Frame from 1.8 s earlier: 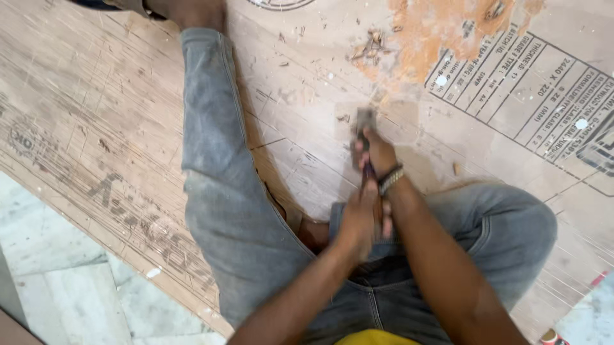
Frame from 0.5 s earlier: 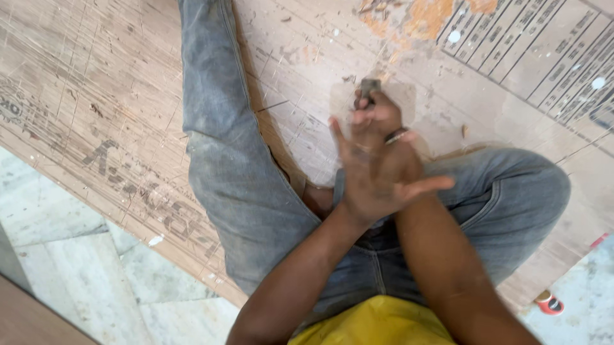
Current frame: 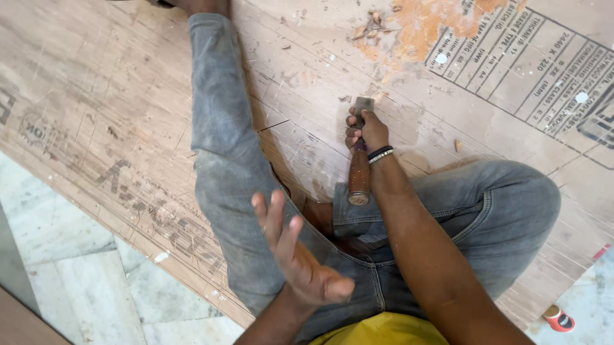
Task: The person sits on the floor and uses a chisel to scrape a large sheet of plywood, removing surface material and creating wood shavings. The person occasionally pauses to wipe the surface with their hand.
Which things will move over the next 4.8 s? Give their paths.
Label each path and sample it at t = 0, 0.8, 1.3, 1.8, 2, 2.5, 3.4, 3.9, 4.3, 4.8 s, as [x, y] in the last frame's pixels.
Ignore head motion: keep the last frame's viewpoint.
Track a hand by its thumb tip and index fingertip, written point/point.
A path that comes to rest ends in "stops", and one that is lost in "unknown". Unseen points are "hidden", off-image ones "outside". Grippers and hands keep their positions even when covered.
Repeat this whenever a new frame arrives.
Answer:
wooden-handled chisel: [361, 150] [369, 120] [391, 125] [388, 143] [392, 135] [395, 130] [391, 124] [390, 128] [393, 84] [391, 122]
left hand: [352, 286]/[298, 214] [414, 156]/[377, 118] [399, 163]/[378, 150] [384, 157]/[388, 181] [383, 153]/[386, 172] [392, 146]/[396, 169] [385, 145]/[401, 164] [386, 148]/[401, 165] [391, 112]/[405, 132] [388, 142]/[403, 158]
right hand: [362, 112]/[352, 112] [378, 93]/[360, 105] [400, 95]/[384, 99] [395, 123]/[390, 129] [400, 117]/[385, 128] [400, 110]/[389, 126] [390, 110]/[381, 129] [389, 112]/[383, 131] [391, 74]/[387, 95] [387, 104]/[384, 126]

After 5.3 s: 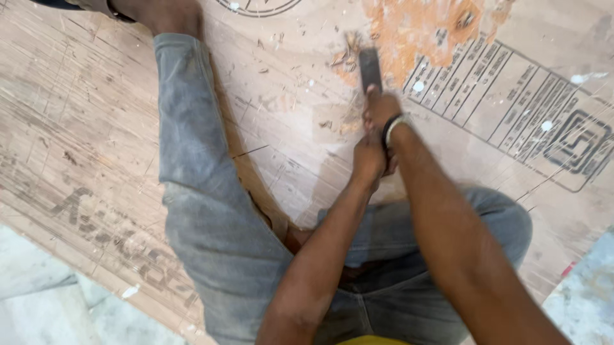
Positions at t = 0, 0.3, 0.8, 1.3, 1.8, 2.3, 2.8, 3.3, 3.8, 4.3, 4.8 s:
wooden-handled chisel: [376, 103] [370, 135] [360, 113] [350, 71] [342, 82] [326, 82] [338, 112] [337, 108] [333, 109] [334, 112] [332, 106]
left hand: [375, 127]/[389, 141] [370, 163]/[385, 176] [358, 138]/[374, 151] [347, 96]/[365, 111] [340, 105]/[357, 122] [326, 107]/[346, 123] [340, 130]/[357, 142] [339, 127]/[356, 138] [333, 130]/[349, 142] [332, 129]/[348, 142] [329, 125]/[347, 140]
right hand: [370, 84]/[366, 111] [367, 122]/[366, 145] [353, 97]/[352, 122] [342, 57]/[343, 80] [336, 66]/[334, 90] [319, 68]/[322, 91] [330, 91]/[333, 114] [329, 89]/[330, 111] [327, 90]/[327, 112] [328, 89]/[328, 113] [325, 85]/[325, 109]

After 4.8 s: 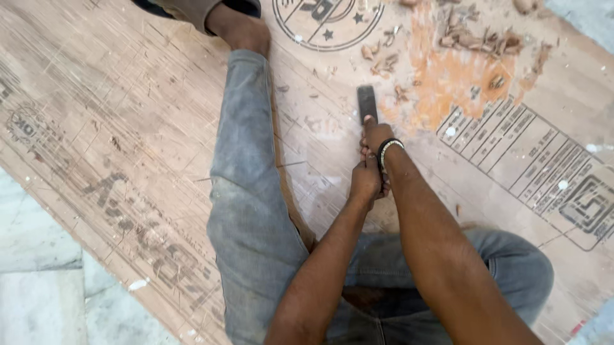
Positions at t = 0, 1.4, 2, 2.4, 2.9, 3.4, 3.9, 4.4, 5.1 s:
wooden-handled chisel: [371, 135] [449, 143] [455, 140] [448, 145] [443, 146] [440, 144] [414, 157] [415, 156] [439, 147]
left hand: [368, 151]/[381, 167] [364, 88]/[360, 78] [390, 85]/[378, 88] [427, 119]/[453, 102] outside [381, 0]/outside [356, 136]/[333, 103] [379, 144]/[355, 105] [396, 134]/[369, 98]
right hand: [366, 116]/[363, 138] [454, 126]/[448, 136] [459, 123]/[453, 131] [448, 127]/[441, 136] [447, 126]/[442, 138] [438, 123]/[434, 130] [411, 137]/[406, 145] [413, 139]/[405, 148] [441, 129]/[431, 137]

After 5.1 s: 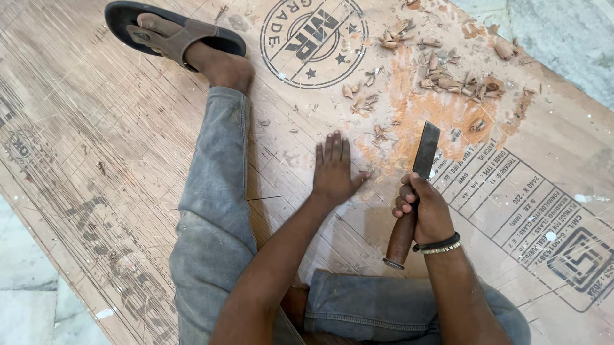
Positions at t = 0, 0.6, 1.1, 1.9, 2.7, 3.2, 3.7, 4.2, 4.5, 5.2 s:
wooden-handled chisel: [413, 195] [428, 190] [434, 191] [436, 190] [438, 190] stops
left hand: [374, 177]/[349, 139] [406, 182]/[396, 138] [400, 168]/[393, 131] [392, 157]/[380, 123] [413, 164]/[399, 123] [400, 200]/[390, 153] [374, 150]/[360, 122] [368, 133]/[367, 131] [361, 128]/[357, 127] [368, 179]/[361, 180]
right hand: [415, 177]/[405, 184] [434, 172]/[423, 179] [439, 173]/[430, 180] [440, 172]/[430, 178] [444, 172]/[434, 178] stops

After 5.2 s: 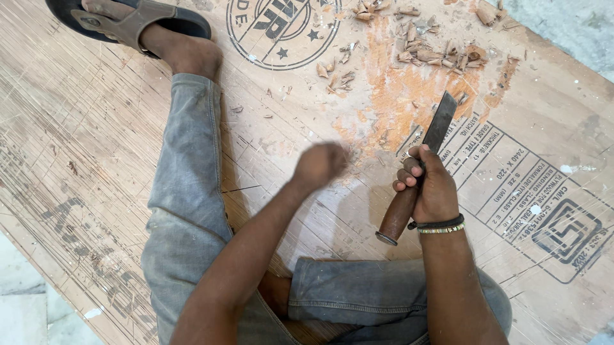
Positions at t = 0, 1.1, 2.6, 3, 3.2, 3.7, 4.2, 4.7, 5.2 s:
wooden-handled chisel: [419, 168] [373, 192] [355, 203] [359, 200] [358, 190] [358, 189] [365, 191] [368, 190] [369, 170]
left hand: [347, 161]/[341, 163] [376, 223]/[382, 238] [352, 221]/[364, 238] [358, 211]/[368, 225] [358, 212]/[369, 230] [354, 214]/[364, 231] [363, 205]/[373, 227] [366, 206]/[376, 223] [370, 193]/[381, 212]
right hand: [424, 148]/[414, 155] [372, 165]/[366, 175] [359, 185]/[349, 194] [360, 174]/[353, 188] [358, 172]/[353, 188] [357, 173]/[350, 189] [365, 167]/[359, 184] [367, 167]/[361, 181] [367, 154]/[363, 172]

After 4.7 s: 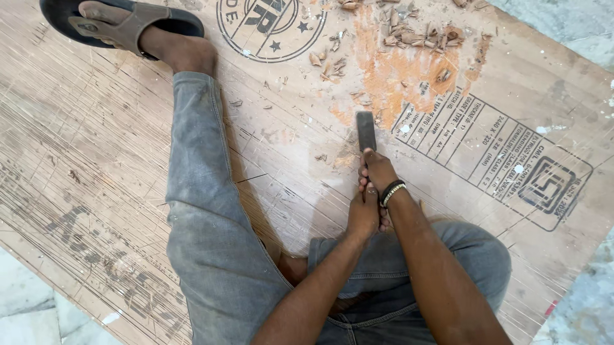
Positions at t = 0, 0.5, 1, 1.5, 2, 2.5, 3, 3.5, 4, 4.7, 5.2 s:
wooden-handled chisel: [369, 167] [369, 148] [364, 132] [360, 137] [363, 132] [368, 147] [365, 150] [393, 180] [400, 170] [400, 157] [413, 155]
left hand: [370, 181]/[380, 196] [372, 168]/[383, 185] [367, 150]/[379, 163] [363, 152]/[374, 167] [366, 149]/[378, 165] [369, 166]/[384, 185] [364, 168]/[376, 186] [388, 196]/[395, 220] [397, 191]/[405, 211] [398, 174]/[406, 195] [409, 174]/[417, 194]
right hand: [366, 146]/[361, 160] [365, 134]/[362, 151] [359, 115]/[357, 132] [357, 119]/[355, 138] [357, 114]/[356, 133] [364, 128]/[361, 149] [364, 130]/[360, 148] [397, 158]/[386, 173] [400, 151]/[390, 169] [401, 138]/[392, 154] [412, 135]/[404, 153]

